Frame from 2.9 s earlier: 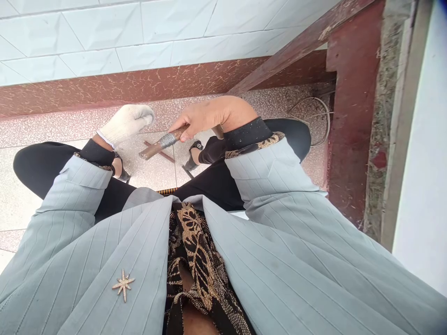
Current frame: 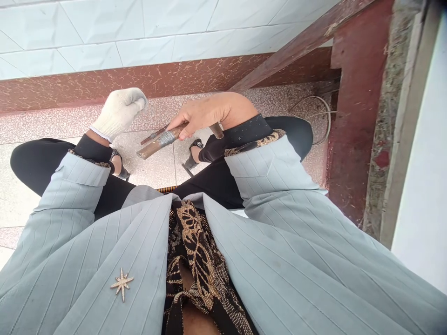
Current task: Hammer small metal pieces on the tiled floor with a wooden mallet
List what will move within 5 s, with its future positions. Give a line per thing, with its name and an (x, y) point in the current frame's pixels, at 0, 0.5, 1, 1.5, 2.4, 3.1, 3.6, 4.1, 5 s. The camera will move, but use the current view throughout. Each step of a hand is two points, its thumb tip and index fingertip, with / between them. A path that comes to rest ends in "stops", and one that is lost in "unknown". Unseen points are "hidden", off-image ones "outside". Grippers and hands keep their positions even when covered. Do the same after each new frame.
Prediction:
forked wooden stick wrapped with wire: (175, 134) (179, 71) (174, 135) (186, 59) (183, 66) (173, 130) (180, 81) (176, 114) hidden
small thin reddish-brown stick: (154, 136) (166, 126) (155, 130) (150, 131) (143, 132) (142, 138) (153, 143) (152, 141) (157, 138)
left hand: (143, 102)/(145, 110) (161, 127)/(161, 134) (152, 122)/(152, 128) (160, 120)/(158, 129) (154, 118)/(153, 125) (150, 115)/(151, 120) (161, 129)/(160, 136) (147, 112)/(148, 118) (149, 119)/(149, 127)
right hand: (179, 139)/(170, 140) (165, 81)/(165, 83) (174, 135)/(174, 139) (173, 63)/(168, 73) (176, 78)/(167, 80) (178, 135)/(168, 135) (169, 89)/(173, 91) (175, 122)/(167, 125) unknown

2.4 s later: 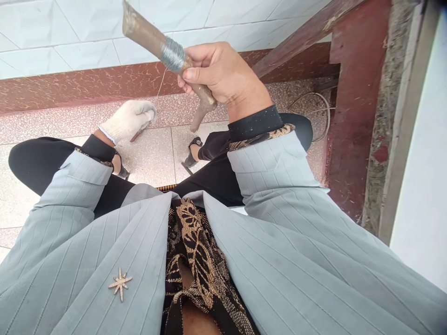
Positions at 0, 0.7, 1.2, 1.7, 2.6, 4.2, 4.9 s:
forked wooden stick wrapped with wire: (181, 63) (171, 128) (178, 78) (174, 112) hidden (164, 81) (167, 107)
small thin reddish-brown stick: (141, 131) (140, 136) (151, 141) (150, 140) (156, 137) (164, 131) (163, 126)
left hand: (152, 116)/(152, 124) (148, 114)/(149, 119) (159, 128)/(159, 135) (145, 110)/(146, 117) (147, 118)/(147, 125) (160, 133)/(158, 140) unknown
right hand: (174, 75)/(165, 78) (177, 133)/(167, 133) (167, 87)/(171, 89) (173, 120)/(165, 123) unknown

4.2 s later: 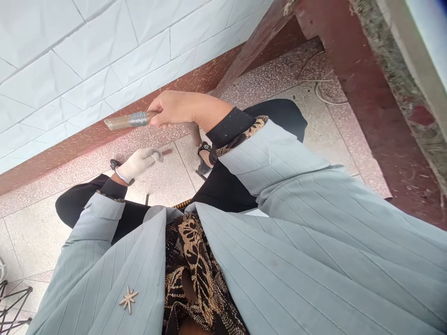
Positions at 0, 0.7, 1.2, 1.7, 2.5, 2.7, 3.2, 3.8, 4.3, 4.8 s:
forked wooden stick wrapped with wire: (147, 118) (155, 136) (161, 133) (158, 133) (152, 133) (151, 133) (157, 124) (150, 112) (164, 138) (153, 132)
small thin reddish-brown stick: (162, 154) (161, 149) (160, 146) (159, 145) (153, 151) (152, 152) (155, 146) (151, 152) (149, 147) hidden
right hand: (148, 129)/(154, 130) (165, 143)/(162, 148) (171, 137)/(169, 137) unknown

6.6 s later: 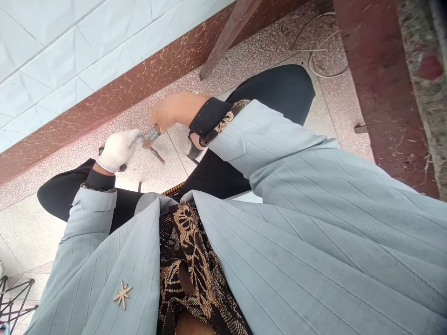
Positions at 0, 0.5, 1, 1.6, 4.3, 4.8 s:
forked wooden stick wrapped with wire: (155, 132) (122, 83) (152, 137) (138, 88) (142, 119) (141, 99)
small thin reddish-brown stick: (154, 152) (138, 152) (144, 142) (144, 138) hidden (150, 164)
right hand: (144, 138)/(143, 133) (135, 95)/(134, 99) (161, 134)/(161, 135) (140, 98)/(143, 98) (154, 124)/(154, 130) (149, 109)/(151, 107)

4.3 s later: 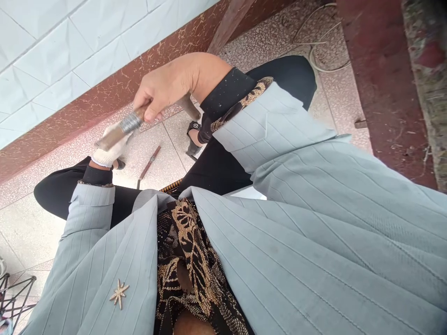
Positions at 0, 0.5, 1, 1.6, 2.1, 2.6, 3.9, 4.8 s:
forked wooden stick wrapped with wire: (139, 114) (137, 93) (131, 100) (155, 121) (123, 65) (154, 137) (133, 107) (136, 117)
small thin reddish-brown stick: hidden (148, 160) (154, 156) (160, 152) (157, 152) (158, 149) (157, 144) (155, 139)
right hand: (151, 120)/(152, 125) (146, 104)/(148, 101) (142, 107)/(144, 113) (162, 124)/(164, 121) (133, 78)/(133, 83) (162, 134)/(161, 133) (142, 115)/(142, 120) (147, 120)/(149, 125)

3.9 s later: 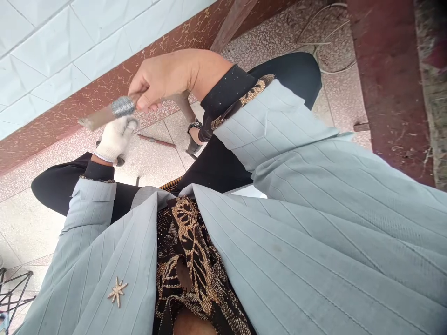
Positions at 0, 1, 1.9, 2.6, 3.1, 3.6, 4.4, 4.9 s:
forked wooden stick wrapped with wire: (133, 102) (136, 112) (135, 104) (129, 89) (124, 76) (129, 82) (135, 87) (140, 122)
small thin reddish-brown stick: (156, 140) (155, 136) (153, 130) (149, 135) (144, 126) (144, 126) (140, 129) (136, 133)
left hand: (135, 123)/(137, 127) (136, 122)/(138, 128) (132, 123)/(132, 127) (138, 127)/(138, 130) (141, 125)/(143, 129) (139, 131)/(138, 134) (141, 129)/(144, 133) (126, 121)/(127, 121)

